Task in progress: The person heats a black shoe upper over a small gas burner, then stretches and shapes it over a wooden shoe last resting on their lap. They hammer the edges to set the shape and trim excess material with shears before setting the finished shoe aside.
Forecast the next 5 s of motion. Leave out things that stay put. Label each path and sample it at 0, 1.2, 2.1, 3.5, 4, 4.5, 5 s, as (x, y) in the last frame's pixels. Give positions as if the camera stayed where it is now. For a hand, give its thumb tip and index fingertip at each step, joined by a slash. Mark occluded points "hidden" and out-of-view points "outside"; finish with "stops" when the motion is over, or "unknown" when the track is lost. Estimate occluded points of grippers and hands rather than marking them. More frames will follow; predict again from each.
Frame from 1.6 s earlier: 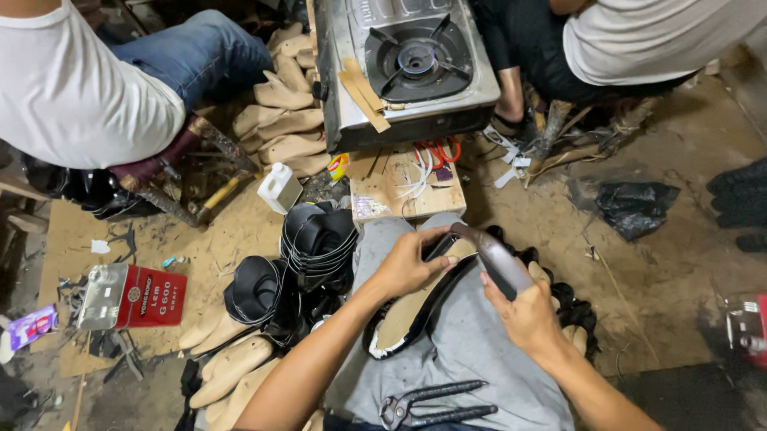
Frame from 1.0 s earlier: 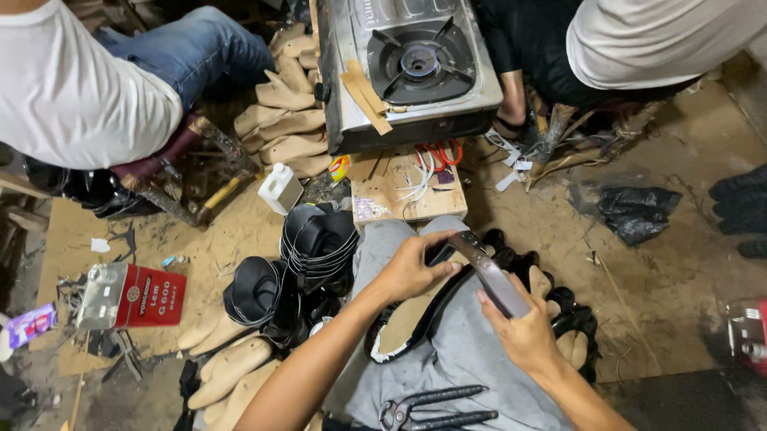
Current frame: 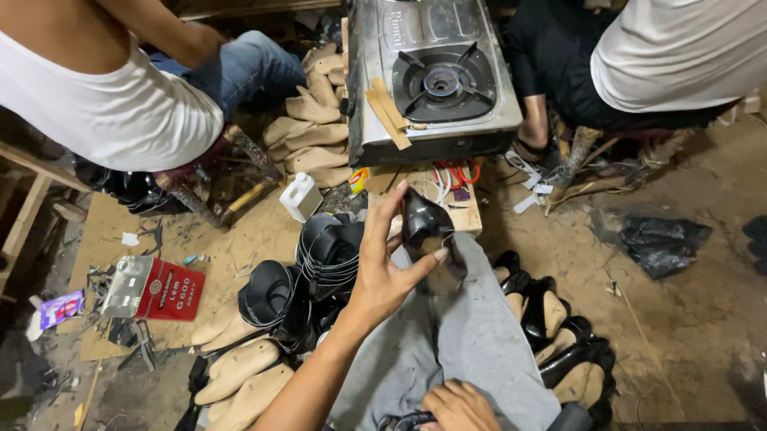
black shoe on wooden last: (431, 239) (424, 270) (417, 285) (415, 294) (414, 296) (411, 299) (405, 293)
black metal pincers: (413, 421) (444, 316) (418, 301) (410, 323) (410, 327) (414, 335) (398, 419)
left hand: (442, 259)/(408, 187) (395, 203)/(420, 240) (392, 279)/(404, 266) (389, 304)/(401, 275) (389, 305)/(399, 276) (384, 312)/(397, 280) (371, 294)/(385, 267)
right hand: (426, 430)/(431, 408) (439, 320)/(441, 324) (427, 328)/(432, 309) (414, 340)/(427, 332) (411, 344)/(419, 329) (404, 357)/(412, 361) outside/(403, 414)

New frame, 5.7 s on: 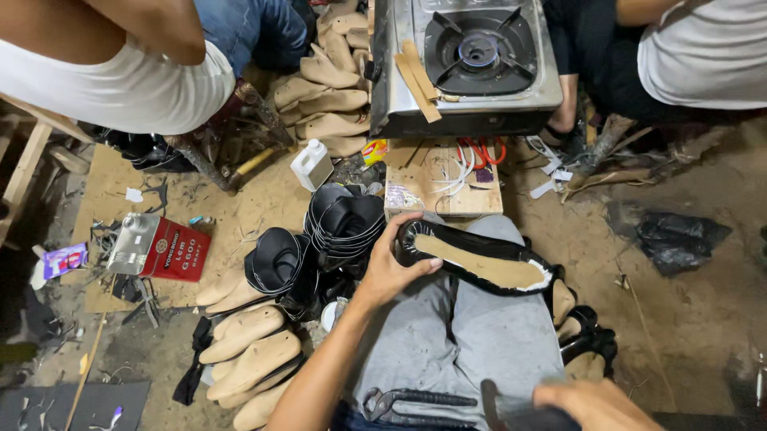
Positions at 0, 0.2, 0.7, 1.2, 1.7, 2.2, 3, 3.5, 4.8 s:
black shoe on wooden last: (475, 259) (476, 252) (485, 245) (487, 245) (483, 244) (479, 243) (478, 247) (488, 253) (480, 252)
curved-head hammer with black handle: (533, 419) (567, 308) (469, 254) (490, 281) (472, 253) (516, 311) (496, 267) (480, 262) (544, 288)
left hand: (438, 265)/(420, 218) (442, 262)/(421, 214) (442, 260)/(420, 219) (441, 259)/(418, 221) (441, 257)/(415, 218) (438, 255)/(413, 220) (438, 263)/(420, 214) (443, 274)/(430, 226) (446, 274)/(431, 229)
right hand: (541, 424)/(534, 402) (543, 328)/(555, 302) (462, 283)/(468, 269) (456, 280)/(458, 272) (461, 272)/(468, 267) (477, 309)/(487, 282) (471, 286)/(477, 272) (470, 288)/(484, 265) (498, 295)/(501, 289)

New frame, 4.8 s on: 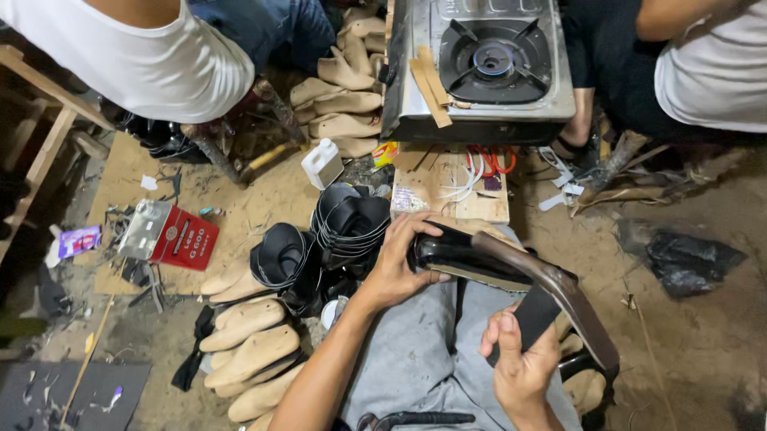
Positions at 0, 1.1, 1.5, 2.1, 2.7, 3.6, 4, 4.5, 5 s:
black shoe on wooden last: (482, 260) (455, 270) (450, 283) (405, 242) (368, 239) (476, 297) (441, 265) (430, 226) (434, 231)
curved-head hammer with black handle: (542, 299) (572, 381) (575, 306) (519, 268) (647, 363) (566, 423) stops
black metal pincers: (410, 423) (410, 423) (410, 423) (410, 423) (410, 423) (410, 423) (410, 423) (422, 373) (456, 319)
left hand: (447, 280)/(434, 233) (470, 316)/(444, 221) (460, 326)/(436, 233) (410, 279)/(394, 223) (305, 208)/(326, 214) (432, 324)/(432, 293) (445, 244)/(436, 207) (434, 215)/(429, 205) (442, 230)/(438, 203)
right hand: (496, 304)/(500, 298) (552, 372)/(554, 365) (553, 342)/(556, 331) (492, 299)/(485, 299) (597, 323)/(539, 316) (468, 351)/(494, 310) (437, 366)/(439, 357) (420, 381)/(418, 368) (465, 323)/(446, 317)

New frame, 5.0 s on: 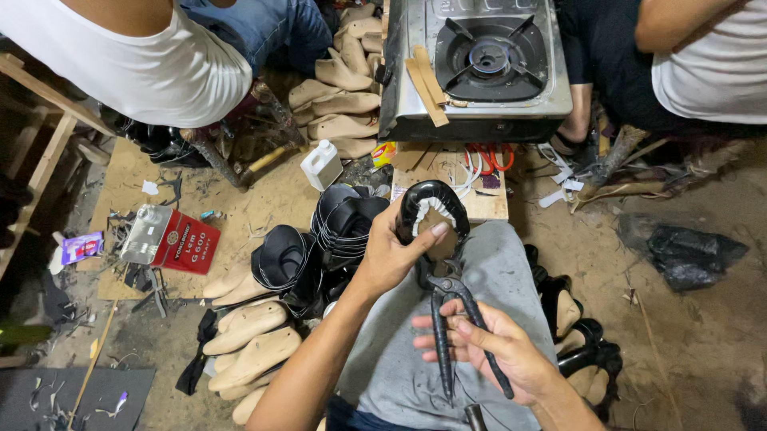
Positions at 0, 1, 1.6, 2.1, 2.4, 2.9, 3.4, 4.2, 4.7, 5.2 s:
black shoe on wooden last: (433, 230) (429, 221) (461, 286) stops
black metal pincers: (455, 317) (470, 184) (464, 193) stops
tan cardboard strip: (430, 74) (430, 74) (429, 74) (434, 74) (478, 40) (498, 27) (489, 33) (501, 30) (490, 34) (492, 34)
left hand: (441, 229)/(437, 203) (434, 205)/(430, 188) (505, 298)/(495, 266) (414, 296)/(409, 273) (416, 307)/(402, 275) stops
right hand: (466, 322)/(447, 316) (473, 204)/(472, 184) (453, 108)/(457, 100) (453, 97)/(455, 98) (505, 53)/(501, 55) (517, 51)/(518, 47) (521, 52)/(525, 48) (518, 54)/(524, 52) (510, 63)/(512, 60) (511, 68)/(515, 67)

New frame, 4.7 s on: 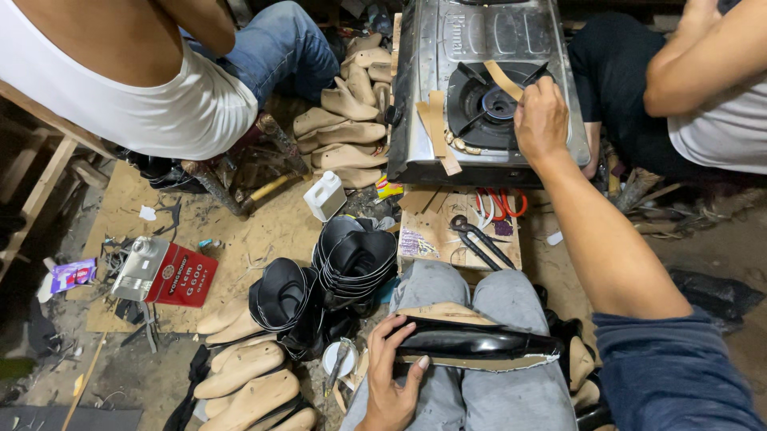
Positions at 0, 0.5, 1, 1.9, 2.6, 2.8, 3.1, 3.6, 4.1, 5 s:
black shoe on wooden last: (475, 338) (475, 338) (469, 341) (464, 339) (483, 305) (485, 284) (481, 288) (493, 284) (473, 284) (484, 280)
curved-head hammer with black handle: hidden hidden hidden hidden hidden outside outside outside outside (553, 340)
tan cardboard strip: (505, 81) (507, 82) (389, 193) (494, 89) (494, 160) (535, 262) (495, 287) (483, 303) (475, 293) (483, 288)
left hand: (425, 360)/(413, 326) (425, 358)/(412, 325) (363, 306)/(371, 280) (403, 356)/(393, 313) (430, 286)/(423, 267) (432, 268)/(428, 254) (429, 268)/(432, 255) (415, 269)/(424, 258) (421, 261)/(419, 249) (435, 257)/(429, 247)
right hand: (521, 104)/(523, 102) (522, 109)/(526, 109) (416, 215)/(428, 215) (545, 99)/(532, 97) (542, 170)/(538, 166) (569, 225)/(573, 231) (517, 268)/(505, 259) (438, 289)/(437, 276) outside (508, 344)/(509, 338)

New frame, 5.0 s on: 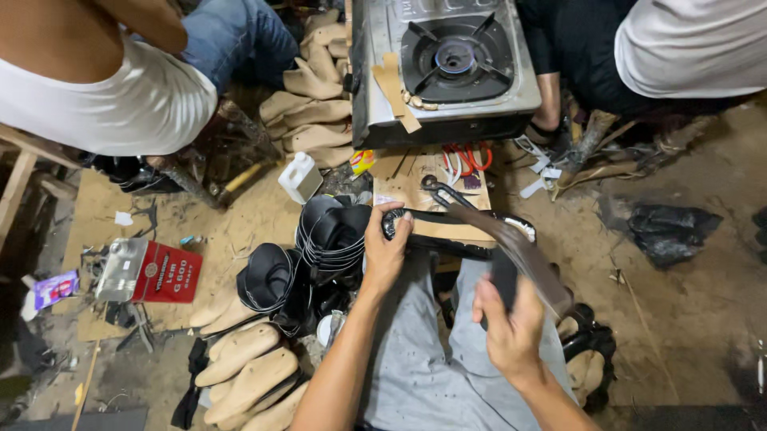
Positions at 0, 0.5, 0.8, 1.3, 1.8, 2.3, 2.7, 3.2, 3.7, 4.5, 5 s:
black shoe on wooden last: (458, 232) (458, 232) (458, 231) (457, 230) (459, 231) (461, 231) (463, 230) (456, 230) (456, 231) (467, 250) (500, 308)
curved-head hammer with black handle: (509, 261) (567, 300) (576, 285) (543, 252) (546, 281) (528, 295) (483, 280) (521, 273) (689, 372) (560, 405) outside
left hand: (409, 218)/(403, 209) (409, 214)/(403, 206) (407, 214)/(401, 207) (407, 214)/(402, 207) (377, 209)/(401, 207) (378, 213)/(400, 210) (378, 208)/(401, 207) (372, 204)/(397, 206) (372, 201)/(397, 204) (386, 235)/(403, 209) (470, 342)/(487, 336)
right hand: (481, 282)/(482, 278) (507, 282)/(509, 280) (533, 281)/(532, 283) (521, 286)/(519, 296) (503, 287)/(504, 282) (472, 280)/(472, 267) (444, 274)/(454, 269) (497, 288)/(503, 282) (615, 323)/(603, 295) (588, 332)/(580, 338) (545, 319)/(495, 307)

